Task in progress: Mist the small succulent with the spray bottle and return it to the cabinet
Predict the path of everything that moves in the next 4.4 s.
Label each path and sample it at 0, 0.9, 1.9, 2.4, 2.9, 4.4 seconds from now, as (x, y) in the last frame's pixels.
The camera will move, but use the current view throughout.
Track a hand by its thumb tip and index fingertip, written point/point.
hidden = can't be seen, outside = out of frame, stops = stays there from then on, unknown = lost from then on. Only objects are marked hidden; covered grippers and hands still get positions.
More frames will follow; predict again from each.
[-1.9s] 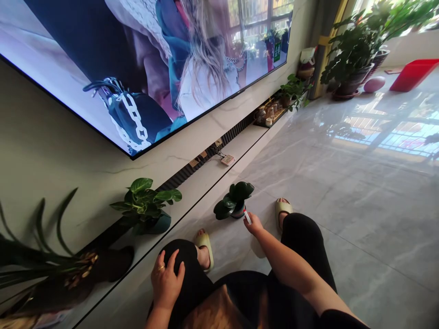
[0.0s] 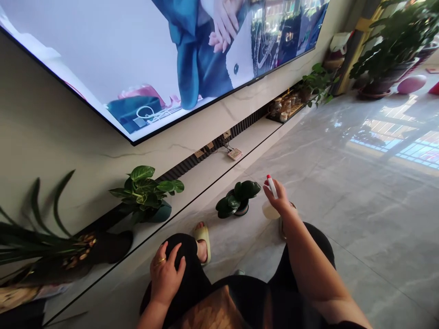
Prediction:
white spray bottle with red nozzle: (272, 201) (256, 251) (249, 260) (250, 256) hidden (256, 255)
right hand: (264, 185)/(265, 184) (248, 231)/(248, 221) (238, 242)/(241, 243) (241, 237)/(243, 235) unknown

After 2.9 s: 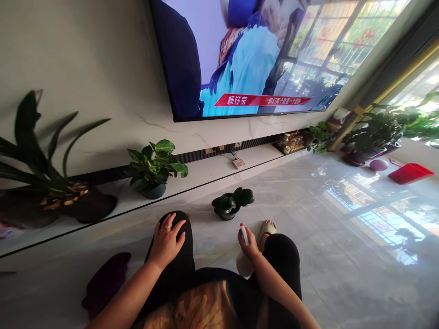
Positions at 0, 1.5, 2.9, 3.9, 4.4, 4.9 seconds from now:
white spray bottle with red nozzle: hidden (245, 251) (244, 256) hidden (245, 267) (250, 270)
left hand: (181, 231)/(184, 222) (181, 231)/(184, 221) (181, 230)/(184, 221) (168, 235)/(170, 226) (173, 234)/(175, 224) (181, 231)/(183, 222)

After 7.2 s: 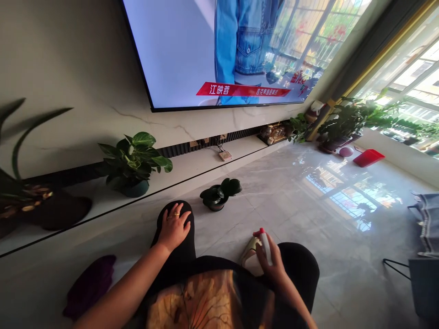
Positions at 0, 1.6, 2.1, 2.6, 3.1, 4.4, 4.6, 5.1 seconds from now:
white spray bottle with red nozzle: (259, 259) (296, 290) (292, 294) (283, 274) (275, 258) (267, 260) (264, 257) (237, 238)
left hand: (186, 221)/(190, 214) (186, 222)/(190, 216) (185, 222)/(190, 217) (185, 222)/(189, 216) (185, 222)/(189, 216) (184, 222)/(188, 216) (184, 222)/(188, 216) (177, 224)/(181, 218)
right hand: (258, 244)/(256, 235) (282, 265)/(278, 257) (279, 270)/(272, 262) unknown

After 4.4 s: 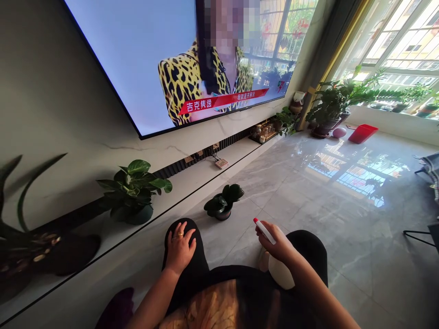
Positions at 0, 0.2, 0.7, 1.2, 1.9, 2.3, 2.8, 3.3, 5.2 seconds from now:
white spray bottle with red nozzle: (276, 258) (273, 256) (246, 242) (247, 234) (248, 225) (250, 226) (250, 225) (250, 225) (245, 230)
left hand: (191, 237)/(195, 231) (191, 238)/(194, 231) (185, 241)/(188, 234) (176, 245)/(178, 239) (176, 242)/(177, 237) stops
right hand: (260, 236)/(258, 236) (256, 235)/(254, 234) (235, 226)/(234, 224) unknown

